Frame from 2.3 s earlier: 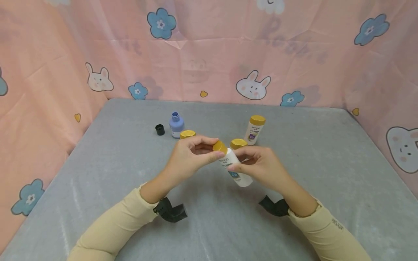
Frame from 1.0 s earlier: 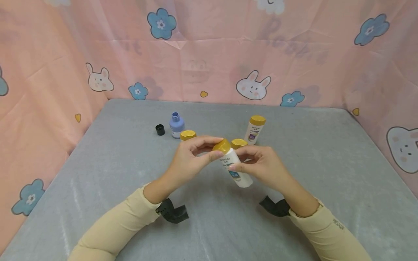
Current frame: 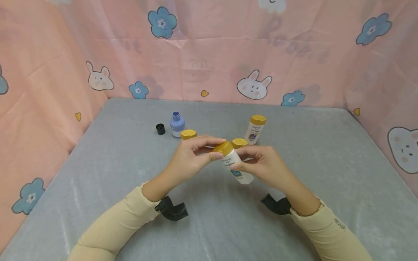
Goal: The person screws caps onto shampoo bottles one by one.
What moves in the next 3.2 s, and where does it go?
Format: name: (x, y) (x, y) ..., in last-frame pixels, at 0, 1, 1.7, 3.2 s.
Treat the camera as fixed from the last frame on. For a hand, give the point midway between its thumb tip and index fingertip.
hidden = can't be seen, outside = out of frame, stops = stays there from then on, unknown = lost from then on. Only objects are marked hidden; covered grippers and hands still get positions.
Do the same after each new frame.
white shampoo bottle: (236, 167) (231, 155) (218, 113) (215, 131)
yellow bottle cap: (223, 149) (220, 132) (216, 93) (216, 117)
left hand: (229, 149) (227, 133) (223, 98) (220, 119)
right hand: (236, 161) (233, 147) (224, 104) (224, 123)

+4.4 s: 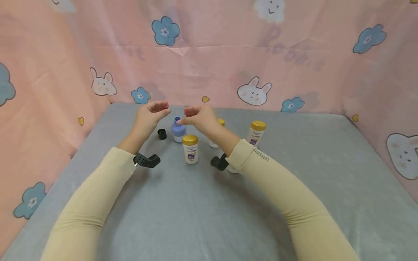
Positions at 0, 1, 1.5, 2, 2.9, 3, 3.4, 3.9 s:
blue bottle: (178, 130) (178, 130) (179, 130) (179, 130) (188, 106) (192, 105) (208, 108) (224, 121)
black bottle cap: (162, 134) (162, 133) (164, 134) (164, 132) (162, 109) (165, 108) (181, 106) (190, 107)
left hand: (176, 106) (170, 131) (171, 133) (172, 130) (171, 108) (174, 107) (189, 105) (198, 106)
right hand: (186, 116) (185, 123) (185, 128) (186, 128) (194, 103) (198, 102) (215, 105) (230, 118)

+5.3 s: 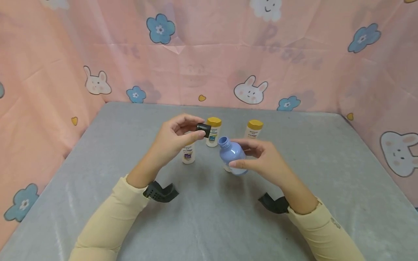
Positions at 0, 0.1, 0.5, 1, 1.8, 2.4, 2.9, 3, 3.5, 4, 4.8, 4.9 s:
blue bottle: (233, 156) (232, 158) (230, 163) (230, 166) (228, 167) stops
black bottle cap: (204, 130) (206, 132) (212, 144) (215, 150) (215, 153) (216, 153) (215, 153) (215, 153) (215, 154) stops
left hand: (210, 129) (212, 131) (220, 141) (222, 149) (220, 147) (221, 151) (220, 150) (220, 151) (220, 152) (219, 155) stops
right hand: (235, 152) (234, 154) (231, 159) (230, 161) (229, 163) stops

